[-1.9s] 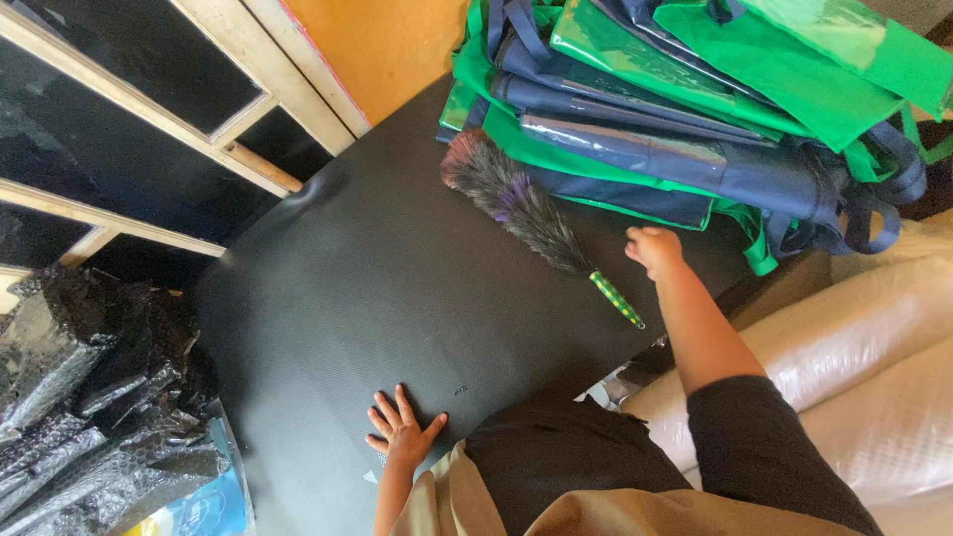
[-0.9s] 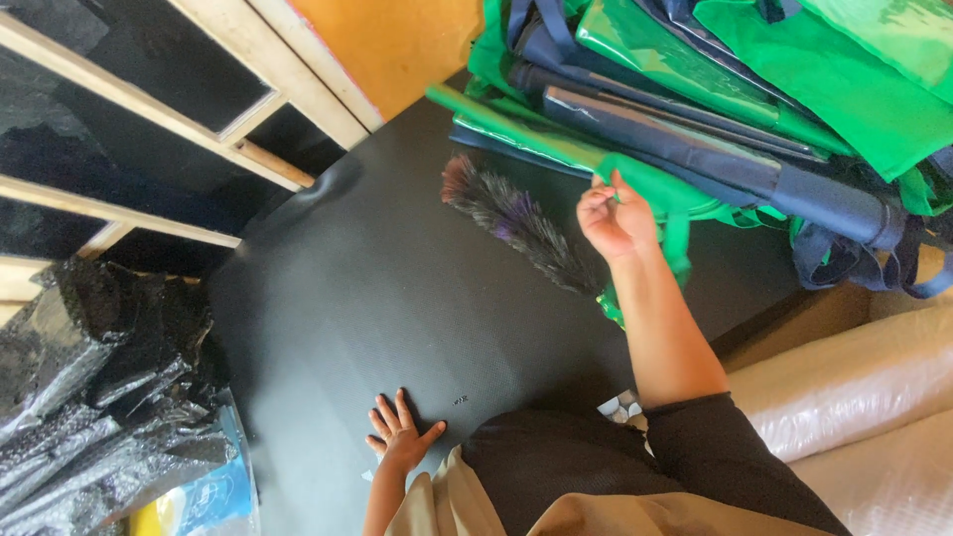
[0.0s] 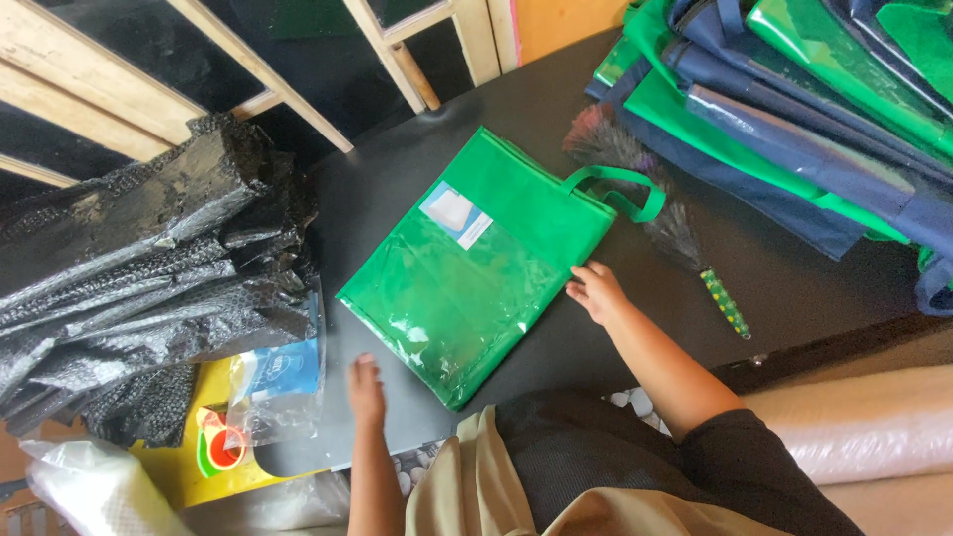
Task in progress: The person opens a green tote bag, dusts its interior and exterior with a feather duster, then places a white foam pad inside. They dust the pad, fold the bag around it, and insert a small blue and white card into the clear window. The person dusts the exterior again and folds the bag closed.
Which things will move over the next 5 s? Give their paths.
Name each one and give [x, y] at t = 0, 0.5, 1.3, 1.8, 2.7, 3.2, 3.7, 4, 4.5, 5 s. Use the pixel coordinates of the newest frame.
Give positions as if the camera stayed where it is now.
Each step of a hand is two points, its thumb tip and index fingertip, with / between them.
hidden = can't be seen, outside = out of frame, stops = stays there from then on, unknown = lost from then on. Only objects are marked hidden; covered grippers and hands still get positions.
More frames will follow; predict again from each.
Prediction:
green tote bag with clear window: [476, 265] [478, 264] [435, 257] [479, 293] [497, 268] stops
blue and white card: [456, 214] [456, 214] [368, 182] [343, 304] [343, 304] [361, 287] [323, 198] [354, 232] [275, 438] [200, 412]
left hand: [367, 356]/[361, 357] [419, 337]/[396, 334] [372, 363]/[357, 347] [407, 436]/[419, 468] [419, 343]/[394, 313] [419, 343]/[393, 310] [415, 341]/[395, 311] [382, 348]/[379, 318] [276, 484]/[269, 485] [214, 420]/[190, 438]
right hand: [570, 267]/[576, 260] [529, 333]/[553, 313] [532, 269]/[539, 225] [524, 344]/[529, 297] [412, 233]/[403, 215] [386, 241]/[387, 218] [384, 194]/[376, 191] [416, 219]/[429, 204] [378, 373]/[378, 356] [397, 381]/[396, 364]

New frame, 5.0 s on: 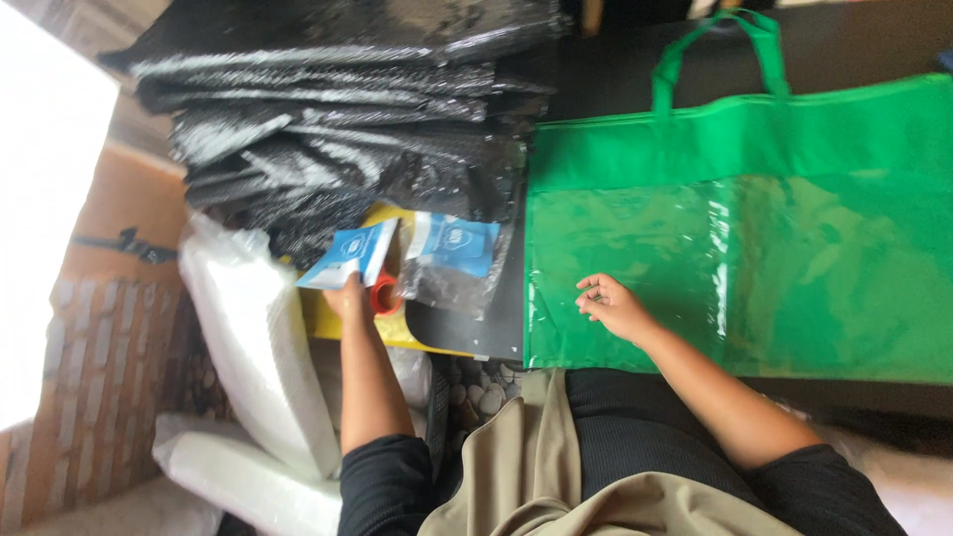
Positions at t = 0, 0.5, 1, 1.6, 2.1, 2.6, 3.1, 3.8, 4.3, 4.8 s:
feather duster with green handle: outside outside outside [658, 228] [666, 213] [697, 194] [778, 215] [841, 158] [898, 147] outside
left hand: [365, 269]/[335, 277] [496, 289]/[474, 274] [593, 326]/[560, 287] [594, 329]/[553, 291] [593, 329]/[553, 291] [594, 328]/[553, 289] [590, 325]/[550, 287] [664, 317]/[632, 274] stops
right hand: [580, 303]/[580, 285] [847, 313]/[870, 300] outside [765, 270]/[756, 256] [767, 262]/[758, 246] [776, 262]/[769, 244] [875, 296]/[863, 279] [909, 278]/[892, 257] [940, 278]/[931, 262] outside

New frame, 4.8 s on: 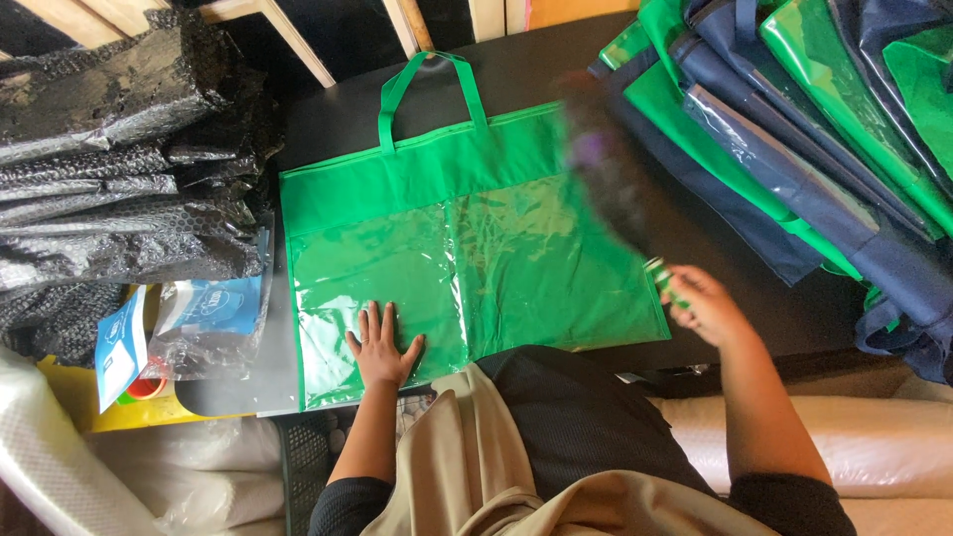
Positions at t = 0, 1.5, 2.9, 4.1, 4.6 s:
green tote bag with clear window: [462, 250] [463, 253] [473, 231] [458, 232] [458, 232]
feather duster with green handle: [614, 186] [724, 271] [724, 271] [724, 271] [579, 241]
left hand: [424, 336]/[390, 303] [332, 275]/[291, 283] [289, 268]/[275, 240] [370, 339]/[329, 316] [372, 342]/[335, 317]
right hand: [673, 277]/[666, 269] [622, 229]/[654, 228] [665, 224]/[658, 200] [638, 340]/[649, 338] [565, 328]/[589, 301]

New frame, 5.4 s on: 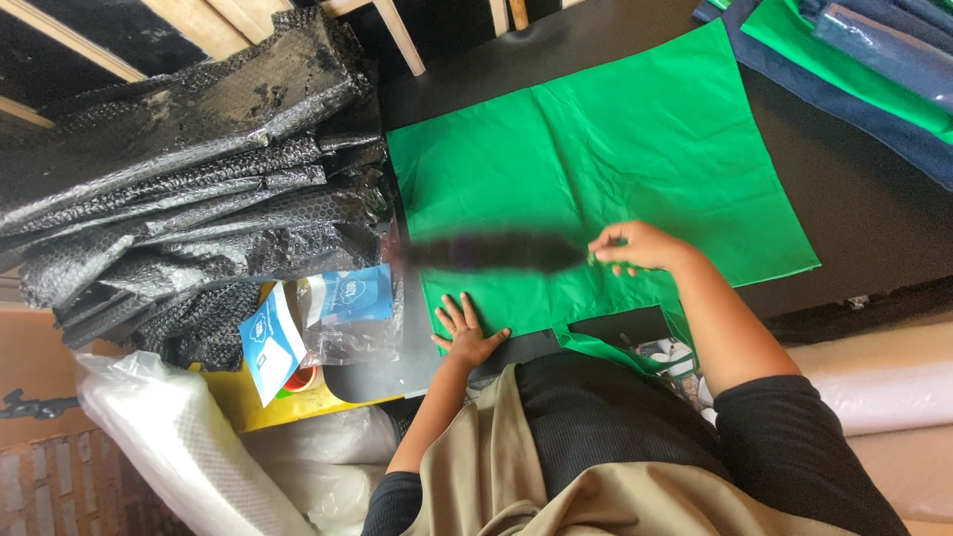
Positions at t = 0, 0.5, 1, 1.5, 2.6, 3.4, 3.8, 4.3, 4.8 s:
feather duster with green handle: [503, 252] [511, 278] [595, 283] [629, 270] [705, 242] [833, 99] [769, 143] outside outside
left hand: [510, 332]/[463, 295] [511, 329]/[465, 307] [514, 325]/[457, 291] [514, 324]/[460, 295] [513, 324]/[456, 294] [511, 323]/[455, 294] [512, 323]/[456, 295] [514, 321]/[454, 295] [549, 267]/[527, 248]
right hand: [598, 258]/[594, 251] [599, 268]/[598, 263] [684, 286]/[676, 276] [712, 265]/[702, 258] [779, 252]/[767, 244] [840, 194]/[847, 180] [834, 218]/[834, 204] outside [715, 232]/[726, 217]

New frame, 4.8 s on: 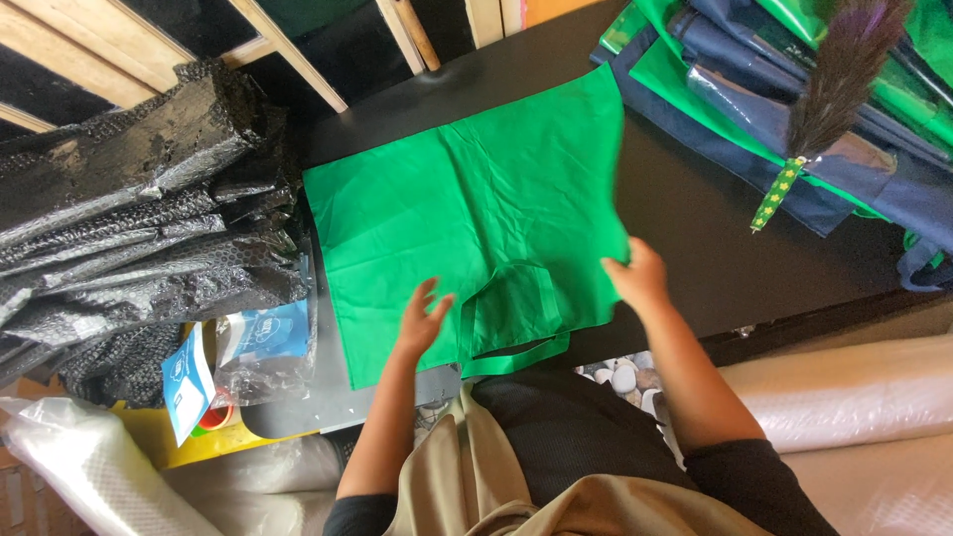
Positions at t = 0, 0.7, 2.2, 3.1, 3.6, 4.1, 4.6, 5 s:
green tote bag with clear window: [476, 231] [470, 199] [497, 232] [496, 330] stops
white foam pad in plastic wrap: hidden hidden outside outside outside outside [727, 186] [503, 204]
left hand: [454, 298]/[435, 279] [560, 260]/[576, 238] [468, 329]/[465, 298] [649, 320]/[665, 310] [843, 434]/[864, 435] [819, 422]/[808, 419] [498, 284]/[499, 259] [386, 298]/[374, 280]
right hand: [606, 263]/[617, 248] [536, 261]/[577, 237] [511, 367]/[522, 314] outside outside outside outside/[950, 274] [573, 286]/[560, 283]

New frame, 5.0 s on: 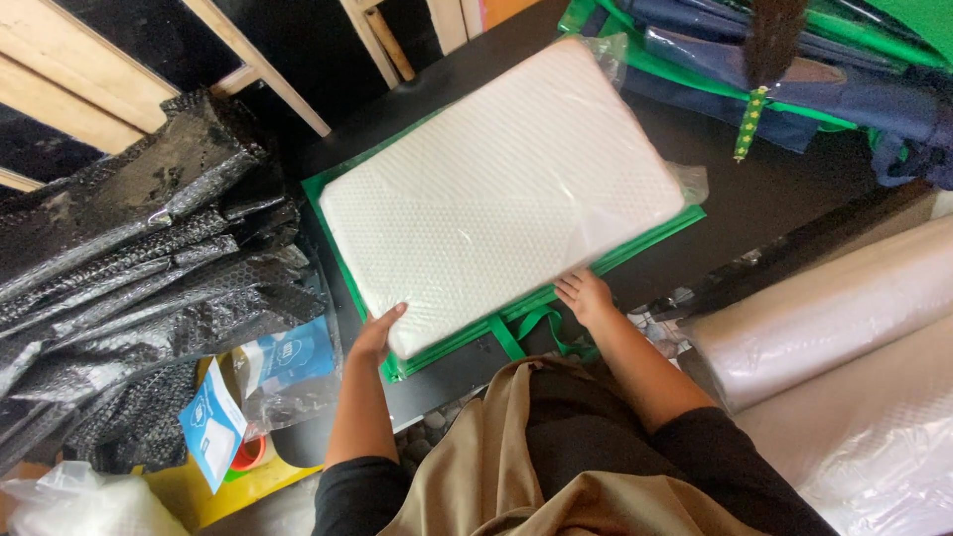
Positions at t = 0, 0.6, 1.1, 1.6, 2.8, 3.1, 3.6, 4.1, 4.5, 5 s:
feather duster with green handle: [771, 45] [771, 45] [768, 27] [458, 236] [452, 254] [472, 134] [522, 125] [527, 150] [525, 228] [577, 248]
left hand: [406, 304]/[389, 294] [383, 325]/[384, 323] [410, 300]/[369, 299] [413, 308]/[375, 303] [418, 308]/[383, 306] [417, 305]/[380, 300] [415, 306]/[378, 300] [443, 277]/[401, 264] [443, 288]/[403, 266] [443, 273]/[398, 264]
right hand: [582, 263]/[567, 265] [722, 188]/[742, 181] [732, 143]/[750, 130] [594, 213]/[567, 205] [576, 225]/[559, 218] [580, 172]/[563, 162] [647, 165]/[634, 147] [655, 167]/[639, 152] [656, 196]/[634, 190] [713, 219]/[687, 214]

